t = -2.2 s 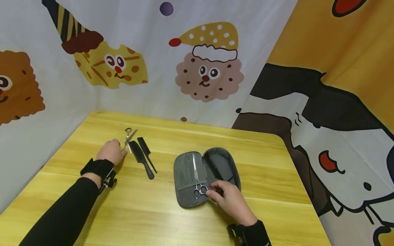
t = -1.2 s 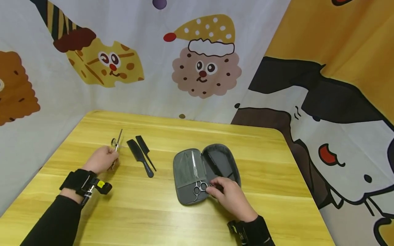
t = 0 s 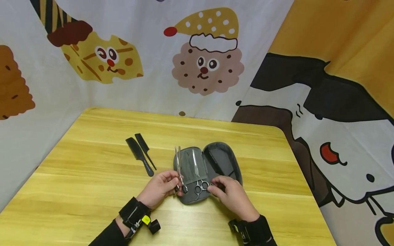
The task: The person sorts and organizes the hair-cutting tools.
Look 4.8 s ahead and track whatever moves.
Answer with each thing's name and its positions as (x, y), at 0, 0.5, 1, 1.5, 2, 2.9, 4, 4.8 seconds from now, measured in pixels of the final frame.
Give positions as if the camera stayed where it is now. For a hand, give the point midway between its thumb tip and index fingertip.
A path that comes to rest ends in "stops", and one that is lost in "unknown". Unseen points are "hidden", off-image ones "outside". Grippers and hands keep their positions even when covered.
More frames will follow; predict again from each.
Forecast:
silver thinning scissors: (180, 174) (179, 173) (178, 174) (178, 174) (176, 173) (173, 168) (197, 163) (203, 169)
left hand: (183, 181) (182, 180) (183, 179) (184, 179) (184, 180) (185, 178) (212, 164) (217, 173)
right hand: (211, 187) (211, 188) (211, 187) (210, 185) (206, 186) (207, 187) (215, 182) (220, 180)

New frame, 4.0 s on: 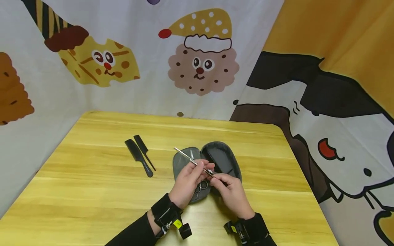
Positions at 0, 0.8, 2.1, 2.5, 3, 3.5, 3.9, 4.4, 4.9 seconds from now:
silver thinning scissors: (194, 163) (200, 168) (201, 167) (202, 172) (200, 185) (199, 186) (198, 184) (197, 185) (207, 194)
left hand: (208, 163) (214, 172) (179, 172) stops
right hand: (213, 181) (217, 179) (219, 176) (220, 182) (218, 197) (215, 196) (214, 195) (214, 195) (226, 202)

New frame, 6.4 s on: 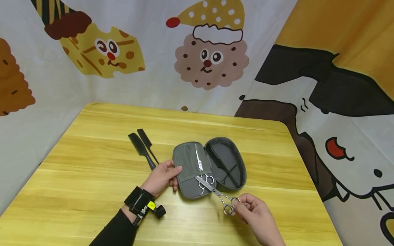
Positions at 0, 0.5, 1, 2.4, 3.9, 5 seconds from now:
silver thinning scissors: (217, 193) (206, 193) (195, 182) (187, 183) (188, 181) (186, 180)
right hand: (236, 206) (224, 204) (211, 197) (209, 198) (208, 200) (202, 190)

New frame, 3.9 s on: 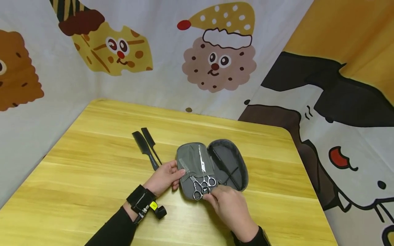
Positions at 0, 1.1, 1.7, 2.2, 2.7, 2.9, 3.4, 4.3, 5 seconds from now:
silver thinning scissors: (195, 181) (193, 179) (195, 181) (189, 170) (184, 165) (184, 165) hidden hidden hidden
gray zippered tool case: (212, 169) (211, 167) (210, 167) (211, 169) (211, 167) (202, 166) (210, 169) (206, 173) (198, 179)
left hand: (188, 172) (186, 178) (186, 177) (192, 184) (189, 181) (180, 170) (211, 171) (193, 165) (196, 171)
right hand: (211, 201) (205, 191) (204, 196) (197, 188) (210, 177) (224, 174) (217, 180) (219, 177) (213, 162)

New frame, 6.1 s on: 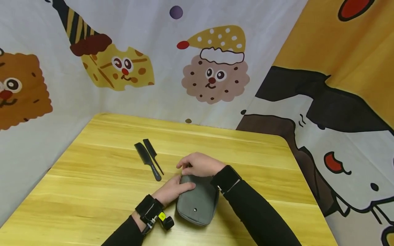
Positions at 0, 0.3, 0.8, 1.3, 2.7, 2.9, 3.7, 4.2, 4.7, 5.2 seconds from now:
gray zippered tool case: (198, 196) (198, 197) (198, 197) (197, 192) (192, 201) (191, 201) (192, 199) (193, 196) (182, 186) (191, 184)
left hand: (198, 183) (196, 180) (196, 183) (195, 183) (191, 169) (190, 170) (186, 170) (184, 168) (169, 163) (171, 164)
right hand: (181, 172) (184, 175) (187, 164) (200, 156) (189, 159) (191, 159) (202, 162) (206, 166) (212, 210) (181, 225)

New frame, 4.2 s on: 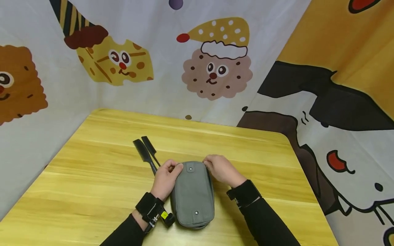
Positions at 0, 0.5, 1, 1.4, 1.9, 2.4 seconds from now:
gray zippered tool case: (193, 194) (182, 185) (191, 183) (194, 179) (195, 179) (197, 180)
left hand: (183, 167) (168, 161) (171, 163) (175, 163) (176, 164) (180, 166)
right hand: (206, 164) (211, 209) (181, 224) (188, 215) (195, 212) (196, 208)

